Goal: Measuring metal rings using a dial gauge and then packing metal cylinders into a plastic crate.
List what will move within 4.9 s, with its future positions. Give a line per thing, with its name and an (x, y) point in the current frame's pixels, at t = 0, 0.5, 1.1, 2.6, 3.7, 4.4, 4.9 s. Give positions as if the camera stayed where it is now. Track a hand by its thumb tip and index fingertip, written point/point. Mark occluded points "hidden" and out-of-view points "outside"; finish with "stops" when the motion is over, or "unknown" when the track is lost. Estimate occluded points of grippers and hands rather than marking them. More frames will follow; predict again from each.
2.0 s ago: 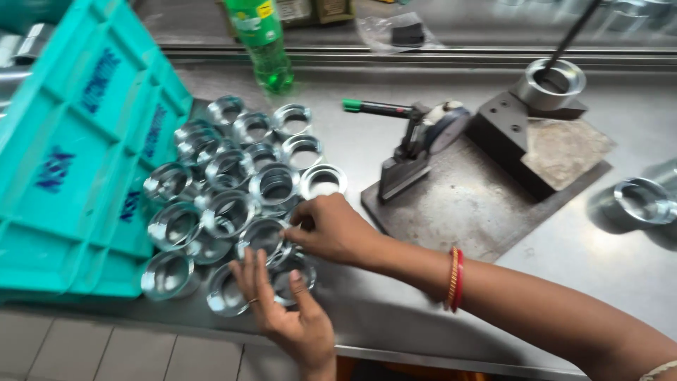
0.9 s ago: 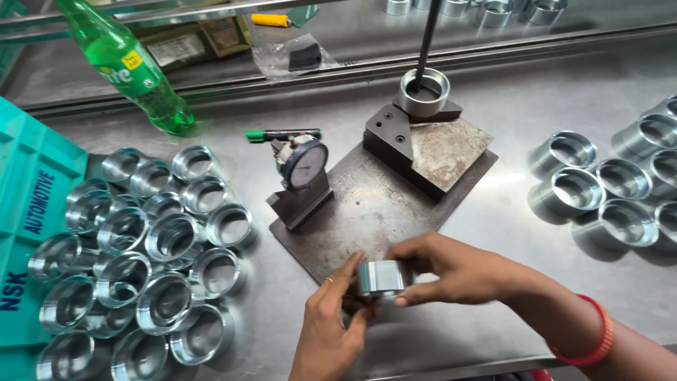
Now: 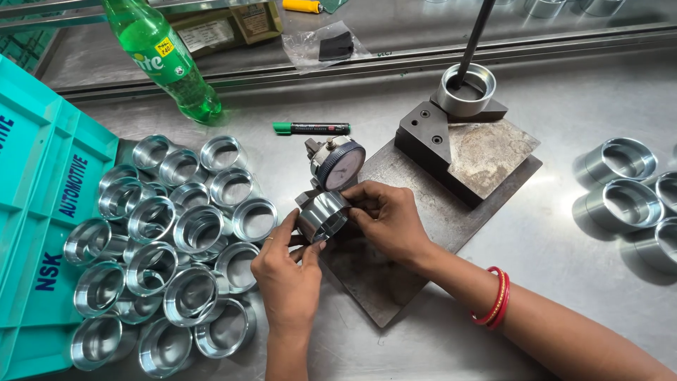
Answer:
shiny metal ring: (324, 216) (329, 209) (337, 201) (348, 198) (351, 196) (231, 300) (182, 273)
left hand: (319, 241)/(296, 207) (326, 233)/(298, 198) (336, 222)/(302, 198) (345, 216)/(311, 204) (350, 214)/(308, 207) (189, 307)/(167, 300) (177, 320)/(167, 311)
right hand: (351, 210)/(342, 196) (351, 205)/(348, 191) (358, 201)/(353, 190) (365, 198)/(360, 185) (365, 197)/(360, 184) (263, 272)/(266, 261) (219, 253)/(226, 240)

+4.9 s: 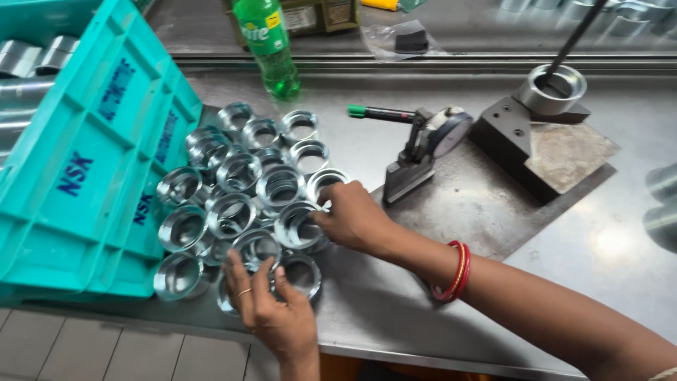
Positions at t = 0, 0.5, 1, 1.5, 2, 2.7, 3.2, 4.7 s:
shiny metal ring: hidden outside (604, 261) (452, 199) (431, 187) (442, 182) stops
left hand: (281, 269)/(272, 260) (307, 277)/(299, 271) (470, 281)/(470, 262) (429, 229)/(416, 201) (416, 211)/(401, 184) (442, 199)/(408, 171) (445, 196)/(414, 174) (448, 191)/(412, 176)
right hand: (320, 216)/(324, 207) (670, 235)/outside (610, 273)/(606, 260) (470, 203)/(453, 177) (443, 188)/(440, 178) (449, 185)/(448, 174) stops

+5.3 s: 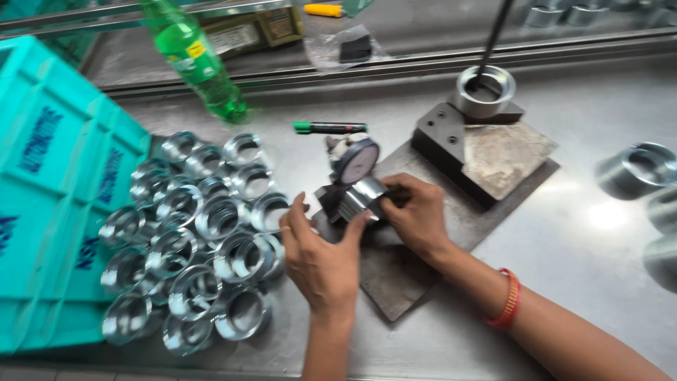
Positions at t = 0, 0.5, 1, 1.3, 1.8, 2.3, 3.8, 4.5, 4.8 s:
shiny metal ring: (365, 200) (238, 263) (168, 141) (173, 140) (192, 144) stops
shiny metal ring: hidden hidden hidden hidden outside (617, 251) (368, 199) (373, 194) (377, 192)
left hand: (368, 214)/(308, 199) (216, 275)/(221, 279) (150, 143)/(145, 139) (154, 132)/(150, 128) (199, 142)/(177, 123) (415, 277)/(410, 263) (353, 232)/(328, 191) (368, 217)/(336, 183) (373, 213)/(339, 184)
right hand: (384, 197)/(380, 183) (339, 276)/(336, 249) (376, 262)/(373, 248) (393, 265)/(388, 252) (629, 256)/(651, 236) (591, 281)/(575, 261) (388, 200)/(387, 194) (396, 192)/(392, 186) (398, 192)/(393, 184)

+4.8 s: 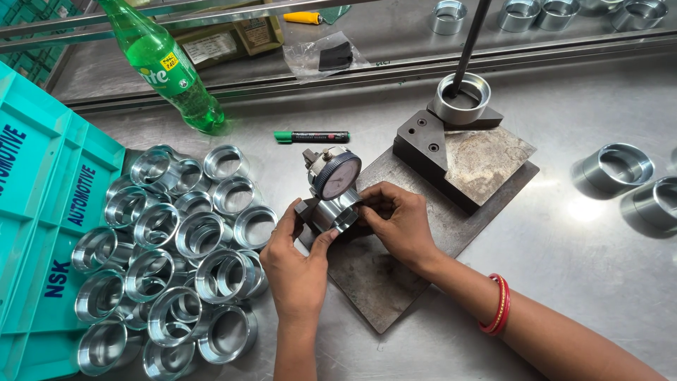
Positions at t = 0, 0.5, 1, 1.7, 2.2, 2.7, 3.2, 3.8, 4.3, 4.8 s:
shiny metal ring: (335, 212) (338, 210) (339, 209) (342, 208) (347, 206) (305, 266) (193, 161) (192, 174) stops
shiny metal ring: (616, 170) (616, 170) (616, 170) (616, 170) (616, 170) (616, 170) (616, 170) (616, 170) (549, 230) (359, 259)
left hand: (335, 231)/(301, 203) (339, 228)/(313, 208) (339, 226)/(316, 210) (342, 223)/(318, 211) (348, 221)/(318, 212) (273, 265)/(270, 241) (175, 164)/(171, 161) (221, 179)/(203, 179) (359, 294)/(350, 274) (358, 282)/(352, 257)
right hand: (362, 207)/(357, 199) (364, 208)/(360, 200) (362, 208)/(360, 200) (363, 208)/(362, 201) (364, 203)/(360, 191) (347, 279)/(341, 245) (370, 273)/(366, 257) (530, 209)/(544, 183) (540, 249)/(549, 238) (374, 256)/(356, 228)

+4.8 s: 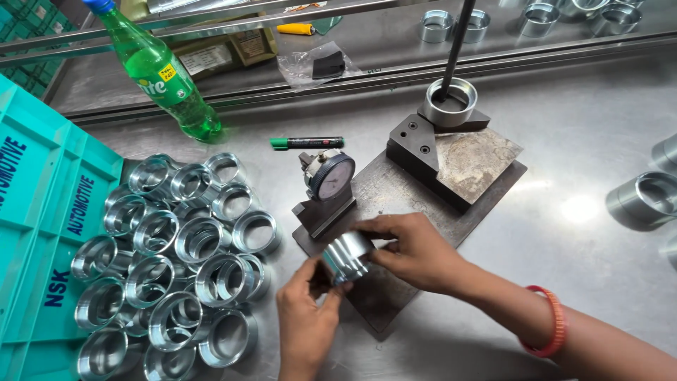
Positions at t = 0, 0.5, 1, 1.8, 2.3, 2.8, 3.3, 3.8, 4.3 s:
shiny metal ring: (347, 257) (312, 225) (314, 223) (322, 215) (326, 213) (329, 211) (330, 208) (332, 209) (305, 253)
left hand: (352, 285)/(346, 261) (310, 253)/(291, 226) (320, 246)/(290, 216) (330, 233)/(301, 214) (333, 231)/(305, 216) (335, 229)/(306, 216) (337, 228)/(307, 218) (338, 225)/(305, 217) (333, 254)/(272, 235)
right hand: (367, 259)/(349, 232) (343, 222)/(338, 212) (348, 219)/(342, 208) (351, 215)/(344, 204) (351, 214)/(344, 206) (350, 215)/(345, 206) (352, 215)/(346, 205) (355, 212)/(351, 192) (353, 228)/(347, 215)

